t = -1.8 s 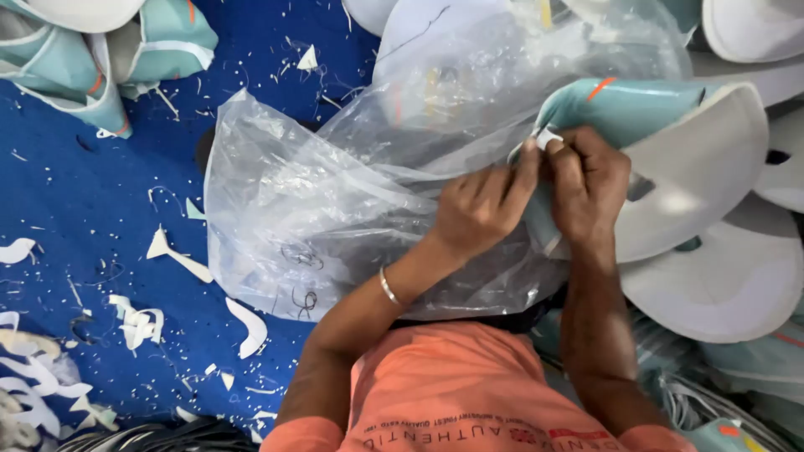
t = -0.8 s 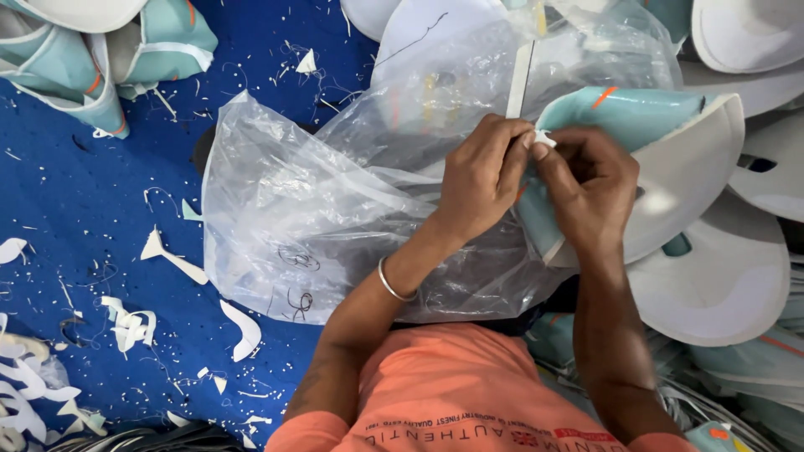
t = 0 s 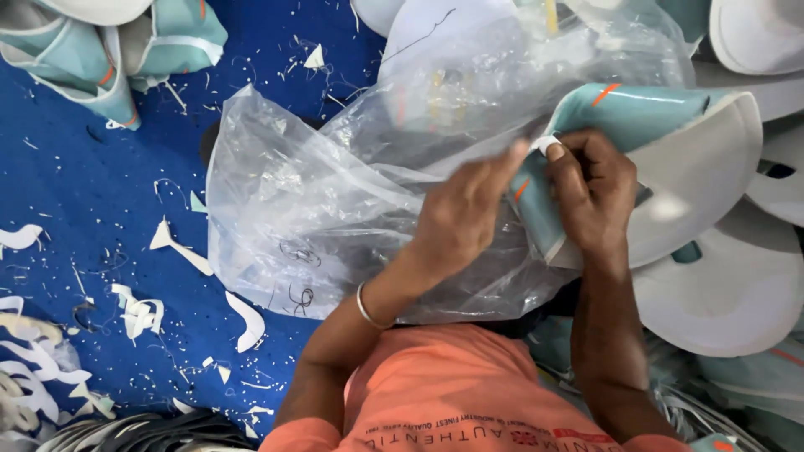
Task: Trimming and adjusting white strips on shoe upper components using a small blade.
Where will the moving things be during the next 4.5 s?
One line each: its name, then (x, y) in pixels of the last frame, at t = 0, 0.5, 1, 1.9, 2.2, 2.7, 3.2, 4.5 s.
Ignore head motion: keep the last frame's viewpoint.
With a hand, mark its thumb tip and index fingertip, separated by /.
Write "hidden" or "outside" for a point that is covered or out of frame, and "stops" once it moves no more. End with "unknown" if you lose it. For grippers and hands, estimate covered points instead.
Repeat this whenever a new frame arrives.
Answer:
thin metal blade: (533, 131) (527, 146) (527, 147) (526, 140) (521, 136) (529, 142) (522, 148) (533, 136)
right hand: (557, 148)/(552, 154) (554, 145)/(548, 152) (554, 143)/(547, 156) (552, 148)/(555, 152) (527, 161)/(533, 158) (551, 156)/(550, 159) (562, 149)/(561, 157) (558, 146)/(554, 155)

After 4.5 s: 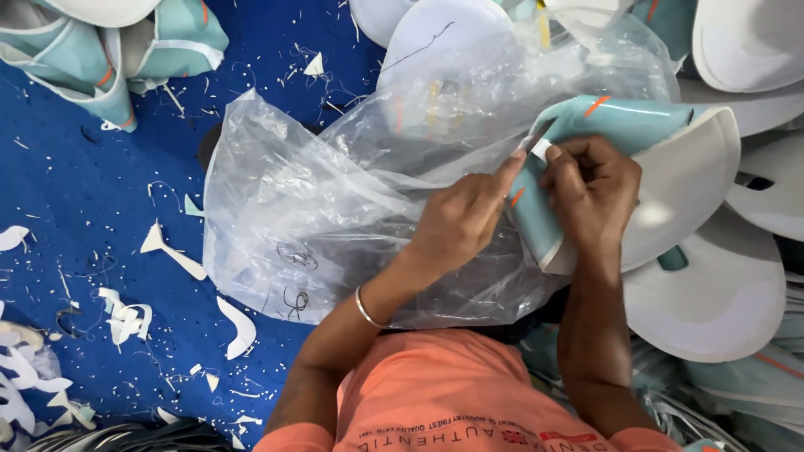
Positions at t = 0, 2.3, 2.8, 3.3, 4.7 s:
thin metal blade: (534, 138) hidden (504, 180) (550, 150) (553, 129)
teal and white shoe upper: hidden hidden (647, 192) (674, 162) (674, 171)
left hand: (499, 194)/(518, 155) (721, 262)/(760, 241) (529, 194)/(523, 169) (554, 198)/(550, 182) (525, 180)/(529, 139)

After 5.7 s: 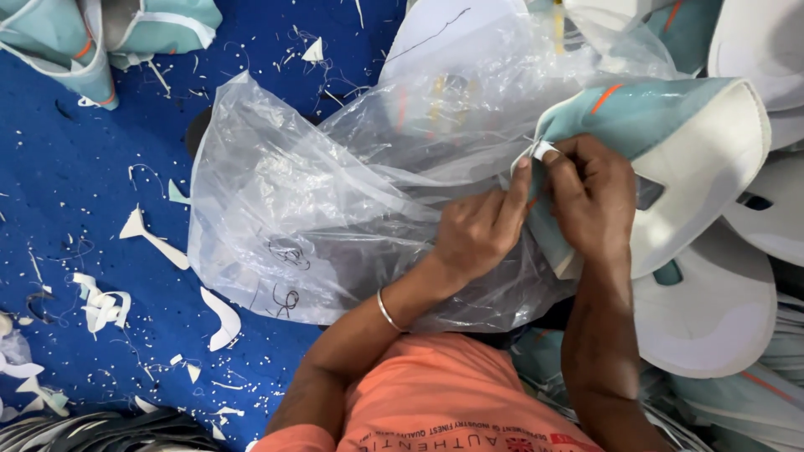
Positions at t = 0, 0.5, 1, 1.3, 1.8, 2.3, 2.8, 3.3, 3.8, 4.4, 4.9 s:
thin metal blade: (533, 151) (532, 162) (522, 93) (524, 86) (525, 86) (515, 112) (544, 148) (552, 149) (549, 156) (550, 164) (551, 167)
left hand: (521, 192)/(526, 156) (516, 205)/(525, 170) (546, 148)/(550, 132) (547, 147)/(550, 134) (543, 147)/(547, 134) (524, 179)/(539, 149) (515, 192)/(533, 154) (515, 199)/(542, 159) (526, 199)/(539, 159) (520, 207)/(538, 165) (515, 207)/(540, 172)
right hand: (552, 152)/(549, 159) (563, 150)/(558, 161) (565, 156)/(580, 142) (562, 153)/(578, 143) (549, 163)/(555, 164) (569, 153)/(564, 168) (567, 156)/(557, 171) (570, 159)/(562, 172) (568, 157)/(565, 174) (556, 184)/(569, 183) (577, 178)/(567, 179)

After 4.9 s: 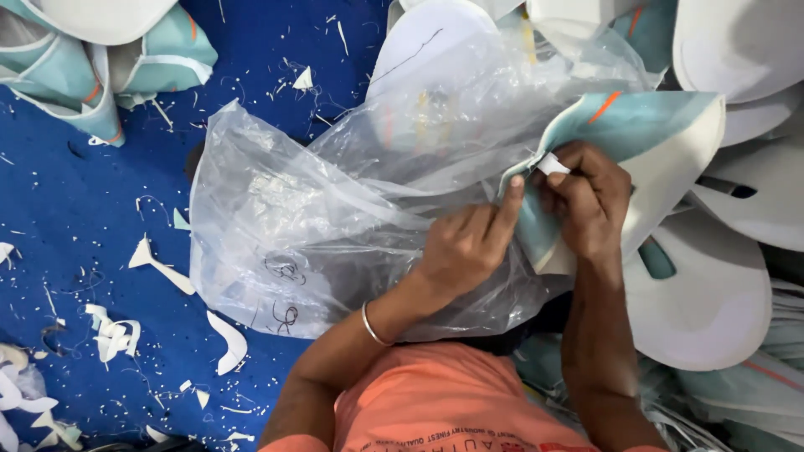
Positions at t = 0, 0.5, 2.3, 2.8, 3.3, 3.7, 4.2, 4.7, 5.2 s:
thin metal blade: (530, 168) (538, 159) hidden (499, 147) (495, 151) (500, 153) (528, 142) (529, 169) (526, 151)
teal and white shoe upper: hidden hidden (673, 235) (603, 217) (615, 209) (619, 206) (618, 200) (620, 199) (631, 201)
left hand: (501, 210)/(519, 174) (503, 207)/(511, 170) (472, 168)/(455, 108) (516, 211)/(517, 167) (519, 219)/(525, 174) (483, 199)/(477, 158) (509, 192)/(503, 157) (502, 209)/(497, 189) (504, 200)/(504, 166)
right hand: (558, 177)/(548, 180) (557, 167)/(552, 172) (653, 248)/(650, 205) (575, 236)/(585, 219) (540, 206)/(552, 211) (532, 181)/(536, 183) (532, 180)/(559, 189) (543, 175)/(548, 183) (523, 163)/(543, 181)

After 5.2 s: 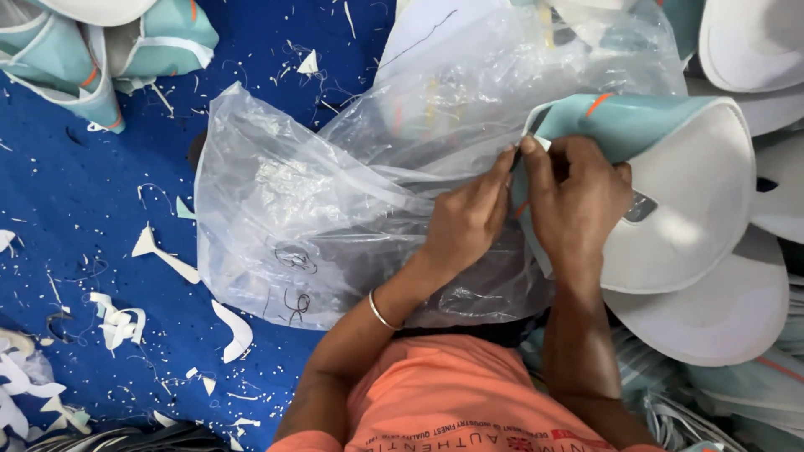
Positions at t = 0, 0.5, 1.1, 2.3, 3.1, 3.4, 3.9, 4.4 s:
thin metal blade: (531, 131) (525, 160) (525, 161) (530, 163) (523, 161) (535, 160) (523, 156) (526, 166)
teal and white shoe upper: (641, 182) (636, 181) (638, 184) (626, 178) (643, 188) (637, 186) (622, 181) (624, 180)
left hand: (508, 182)/(509, 146) (504, 204)/(513, 168) (501, 203)/(522, 166) (519, 219)/(524, 180) (500, 209)/(505, 175) (516, 224)/(522, 186) (508, 217)/(511, 176) (513, 229)/(513, 186)
right hand: (529, 143)/(549, 163) (543, 155)/(548, 169) (545, 156)/(549, 168) (560, 162)/(558, 167) (517, 178)/(547, 182) (552, 160)/(555, 167) (557, 158)/(558, 163) (555, 157)/(556, 161)

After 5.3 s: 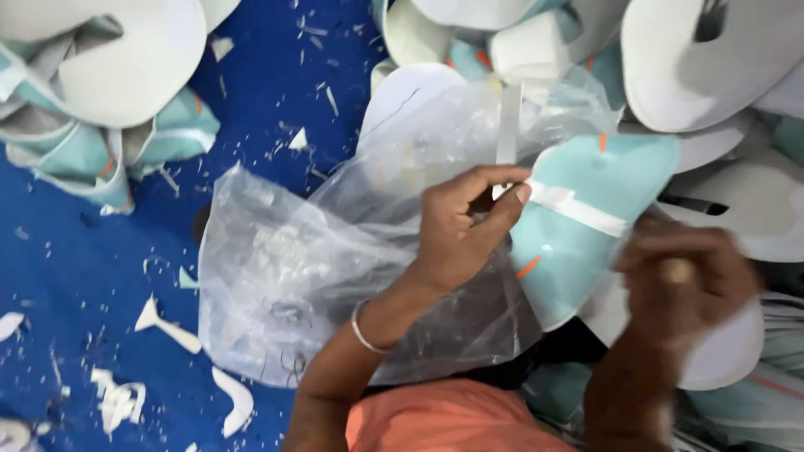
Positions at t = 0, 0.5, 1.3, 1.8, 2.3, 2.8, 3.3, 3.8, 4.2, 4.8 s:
thin metal blade: (509, 132) (481, 157) (448, 186) (455, 195) (448, 186) (442, 180) (509, 170) (485, 177) (497, 212) (491, 218)
teal and white shoe upper: (588, 213) outside hidden hidden hidden hidden hidden hidden hidden hidden
teal and white shoe upper: (477, 10) outside (558, 241) (553, 222) (549, 221) (555, 223) (577, 204) (588, 216) (595, 225) (584, 221)
left hand: (517, 186)/(520, 169) outside (491, 229)/(481, 199) (474, 229)/(479, 204) (476, 225)/(475, 197) (479, 218)/(478, 191) (524, 222)/(524, 208) (500, 220)/(501, 207) (479, 252)/(481, 217) (481, 257)/(483, 227)
right hand: (695, 263)/(660, 246) outside (592, 213)/(586, 178) (493, 271)/(537, 233) (487, 246)/(523, 248) (491, 242)/(505, 248) (536, 227)/(545, 231) (530, 226)/(526, 231) (521, 219)/(519, 222) (516, 215)/(516, 218)

